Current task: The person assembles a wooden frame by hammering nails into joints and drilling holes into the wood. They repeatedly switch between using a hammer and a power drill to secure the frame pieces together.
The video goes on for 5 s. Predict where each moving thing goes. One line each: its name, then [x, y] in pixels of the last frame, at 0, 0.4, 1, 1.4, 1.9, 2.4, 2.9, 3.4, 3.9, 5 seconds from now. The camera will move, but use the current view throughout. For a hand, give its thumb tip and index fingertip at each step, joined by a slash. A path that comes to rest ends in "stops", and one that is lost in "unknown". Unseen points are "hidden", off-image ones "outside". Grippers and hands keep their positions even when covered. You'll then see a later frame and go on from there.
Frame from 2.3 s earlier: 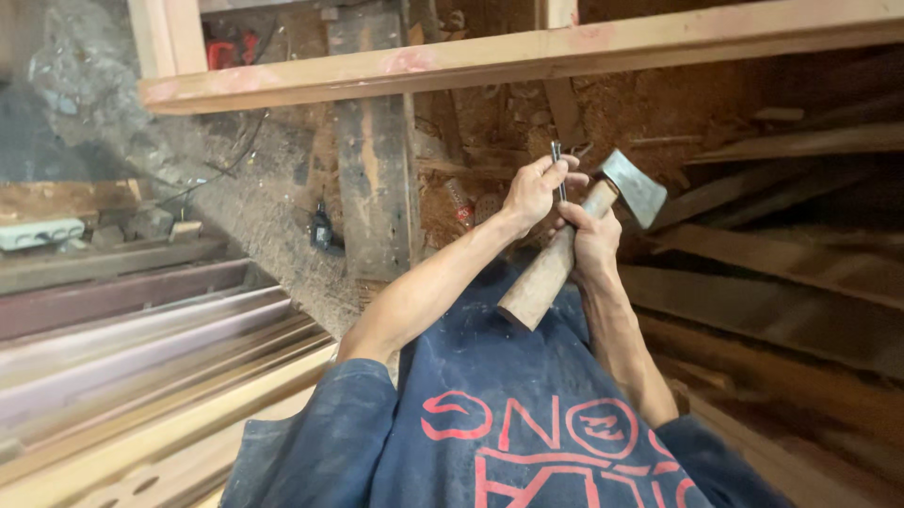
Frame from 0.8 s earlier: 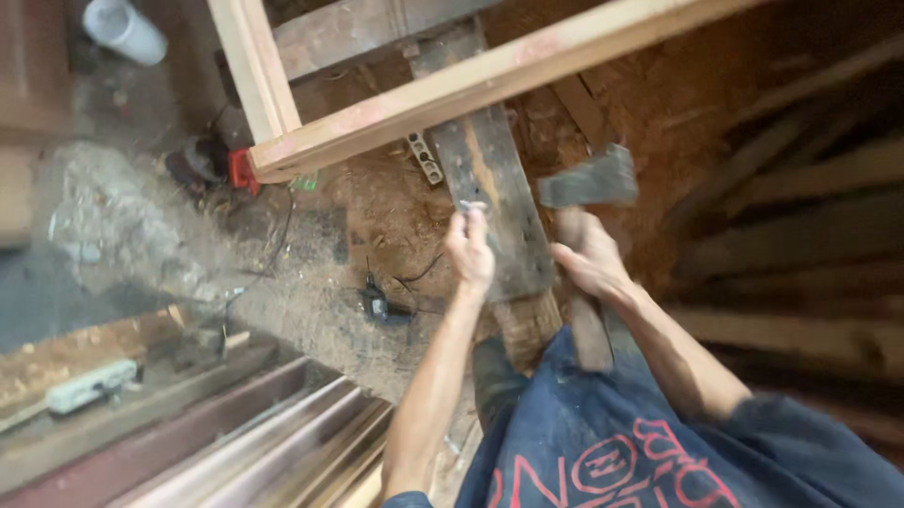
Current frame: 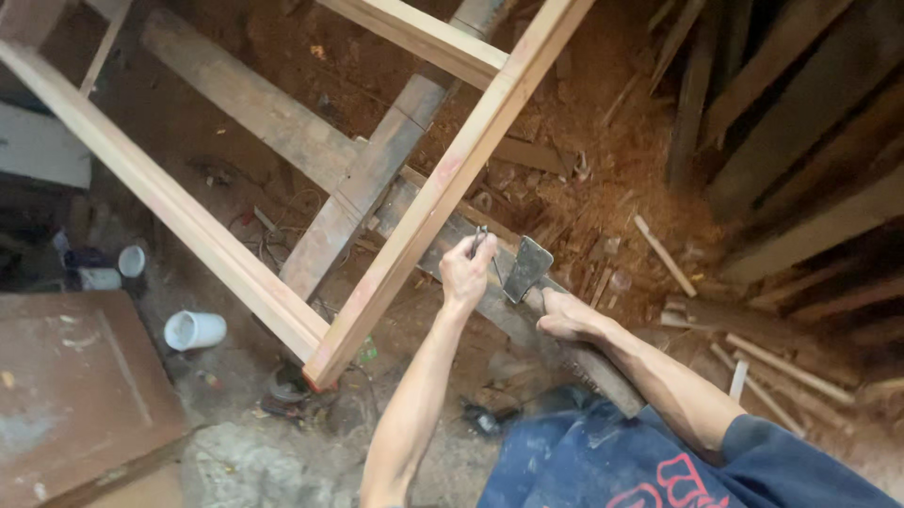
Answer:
hatchet with wooden handle: [554, 308] [565, 330] [578, 249] [558, 226] [574, 205] [531, 140] [552, 139] [657, 197] [682, 217] [671, 257]
bunch of steel nails: [479, 238] [525, 168] [550, 105] [560, 94] [535, 113] [521, 24] [530, 29] [533, 28] [523, 26] [503, 32]
left hand: [493, 240]/[489, 240] [535, 178]/[527, 171] [549, 111]/[547, 104] [557, 104]/[557, 94] [520, 103]/[517, 103] [534, 36]/[516, 29] [536, 54]/[524, 26] [533, 54]/[524, 22] [517, 28]/[507, 30] [497, 36]/[495, 35]
right hand: [543, 327]/[542, 305] [539, 324]/[536, 315] [573, 236]/[581, 236] [553, 214]/[561, 214] [562, 193]/[576, 192] [521, 133]/[534, 133] [544, 128]/[563, 129] [611, 167]/[628, 170] [625, 172]/[660, 180] [639, 194]/[659, 200]

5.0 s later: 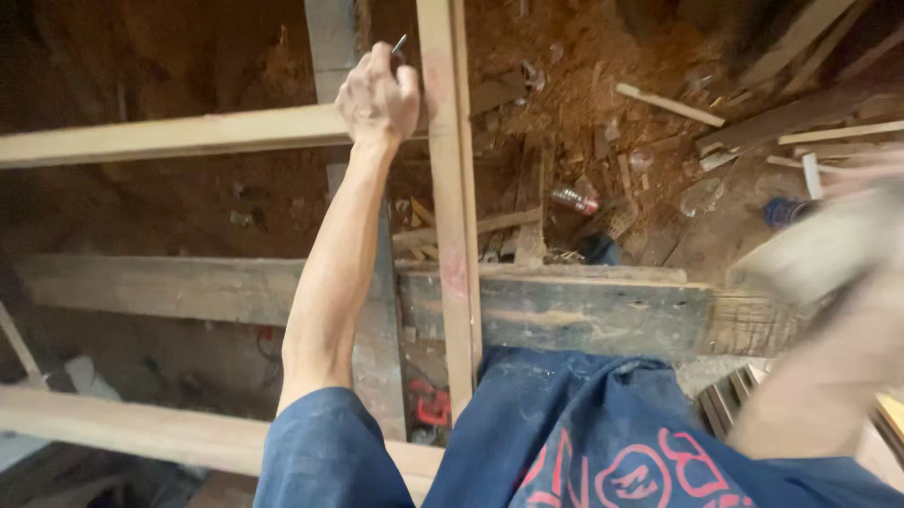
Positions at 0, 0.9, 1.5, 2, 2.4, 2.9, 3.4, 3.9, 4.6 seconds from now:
hatchet with wooden handle: [833, 240] [529, 186] [629, 225] [619, 217] [607, 179] [566, 152] [644, 127] [709, 139] [504, 169]
bunch of steel nails: [398, 45] [376, 18] [501, 37] [505, 69] [498, 76] hidden hidden hidden hidden
long steel nail: hidden hidden [508, 34] [516, 67] [510, 75] [496, 84] [489, 95] [489, 95] hidden
left hand: [396, 57]/[391, 55] [379, 50]/[375, 47] [490, 66]/[497, 54] [498, 81]/[488, 78] [488, 86]/[485, 83] [453, 90]/[452, 85] [398, 63]/[391, 80] [439, 71]/[397, 80] [442, 69]/[405, 80]
right hand: [734, 173]/[752, 151] [515, 212]/[521, 190] [606, 235]/[611, 225] [596, 222]/[602, 214] [581, 190]/[590, 176] [534, 182]/[552, 161] [569, 154]/[592, 135] [619, 143]/[628, 129] [495, 199]/[507, 176]

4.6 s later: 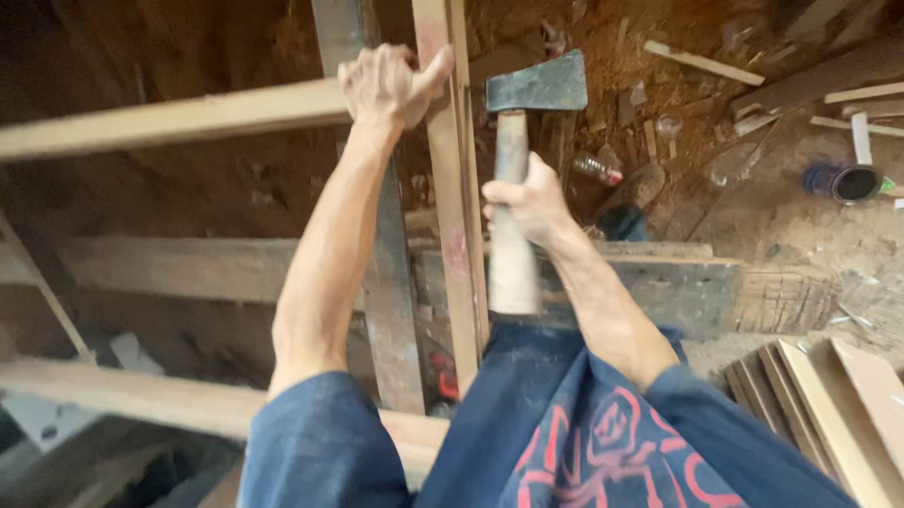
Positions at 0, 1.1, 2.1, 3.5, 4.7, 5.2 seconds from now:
hatchet with wooden handle: [514, 162] [513, 185] [878, 216] [564, 213] [632, 207] [730, 164]
light wooden frame: [446, 93] [446, 93] [446, 93] [423, 85] [418, 118] [422, 120]
left hand: [450, 61]/[413, 73] [441, 61]/[404, 71] [390, 37]/[389, 42] [451, 170]/[408, 184] [463, 199]/[418, 225] [500, 210]/[450, 213]
right hand: [505, 193]/[517, 169] [505, 218]/[511, 203] [628, 175]/[658, 143] [576, 252]/[577, 258] [650, 206]/[651, 209] [737, 161]/[733, 168]

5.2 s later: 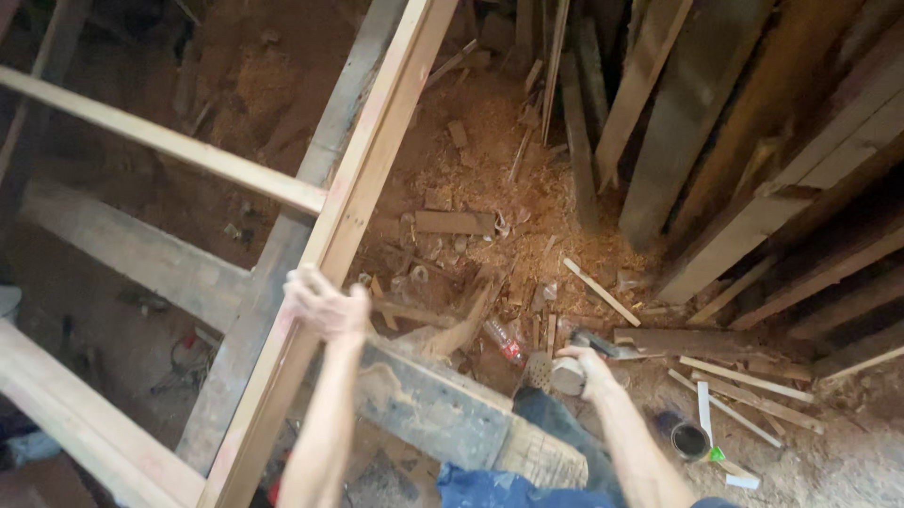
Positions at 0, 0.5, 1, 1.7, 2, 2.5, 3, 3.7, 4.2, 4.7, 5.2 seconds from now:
hatchet with wooden handle: [582, 361] [623, 376] [612, 339] [598, 310] [592, 298] [583, 279] stops
dark grey corded power drill: hidden hidden [473, 501] [473, 501] [473, 501] [473, 501] [473, 501] [473, 501] [473, 507] outside outside
left hand: [359, 284]/[317, 264] [581, 415]/[571, 395] [620, 370]/[609, 360] [632, 390]/[623, 377] [623, 434]/[618, 422] outside outside outside outside outside outside
right hand: [560, 345]/[556, 350] [623, 387]/[618, 391] [627, 340]/[630, 347] [696, 441]/[700, 437] outside [722, 493]/[711, 481] outside outside/[492, 493] outside/[473, 493] outside outside

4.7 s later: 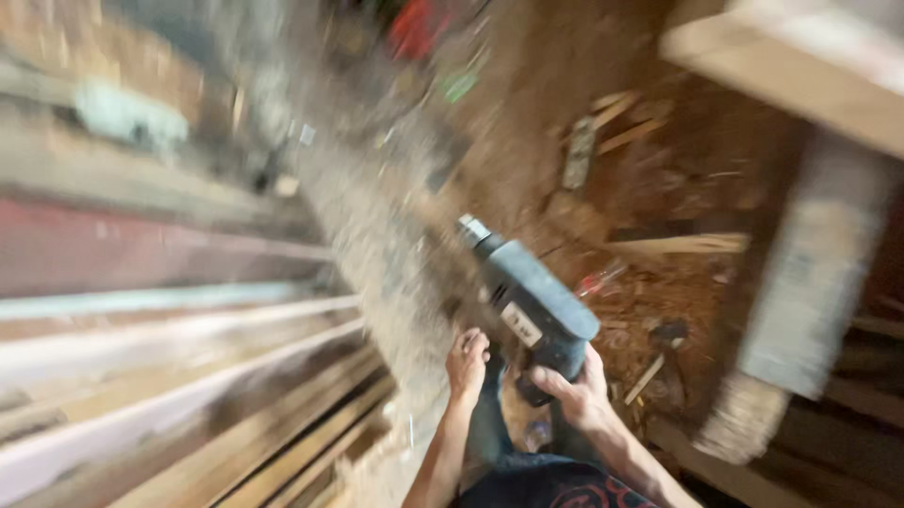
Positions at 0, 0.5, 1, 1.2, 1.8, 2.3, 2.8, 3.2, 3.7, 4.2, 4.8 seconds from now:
dark grey corded power drill: [537, 303] outside outside outside outside outside outside outside outside outside outside
left hand: [481, 330]/[483, 326] [613, 430]/[596, 408] [653, 450]/[657, 467] outside outside outside/[815, 501] outside outside outside outside outside
right hand: [532, 371]/[531, 335] outside outside outside outside outside outside outside outside outside outside

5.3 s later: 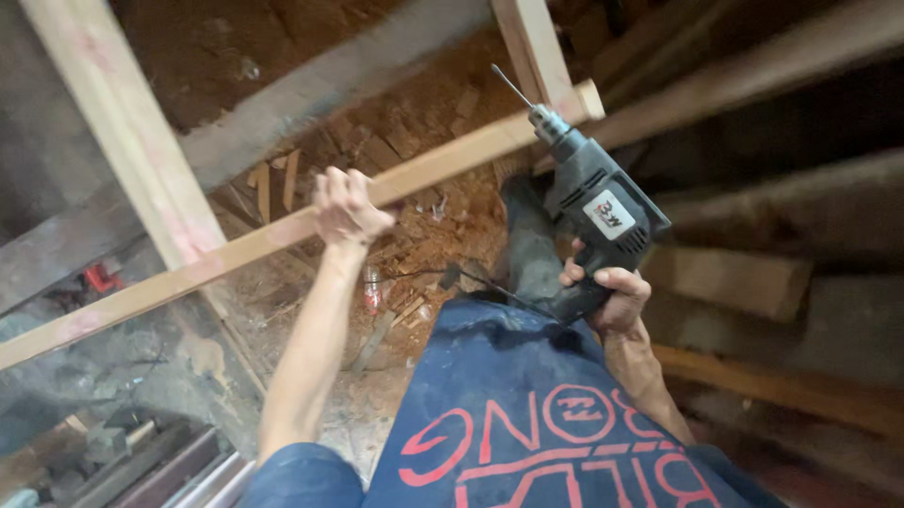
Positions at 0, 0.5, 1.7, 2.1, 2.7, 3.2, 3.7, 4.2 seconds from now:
dark grey corded power drill: [600, 205] [608, 264] [605, 260] [597, 258] [591, 255] [588, 254] stops
left hand: [373, 194]/[362, 191] [533, 128]/[507, 113] [548, 135]/[520, 115] [524, 151]/[521, 115] [512, 151]/[517, 113] stops
right hand: [609, 278]/[588, 237] [596, 319]/[587, 283] [595, 312]/[588, 285] [585, 307]/[586, 283] [583, 295]/[608, 257] [579, 294]/[611, 256] [571, 301]/[577, 281] [573, 298]/[601, 262]

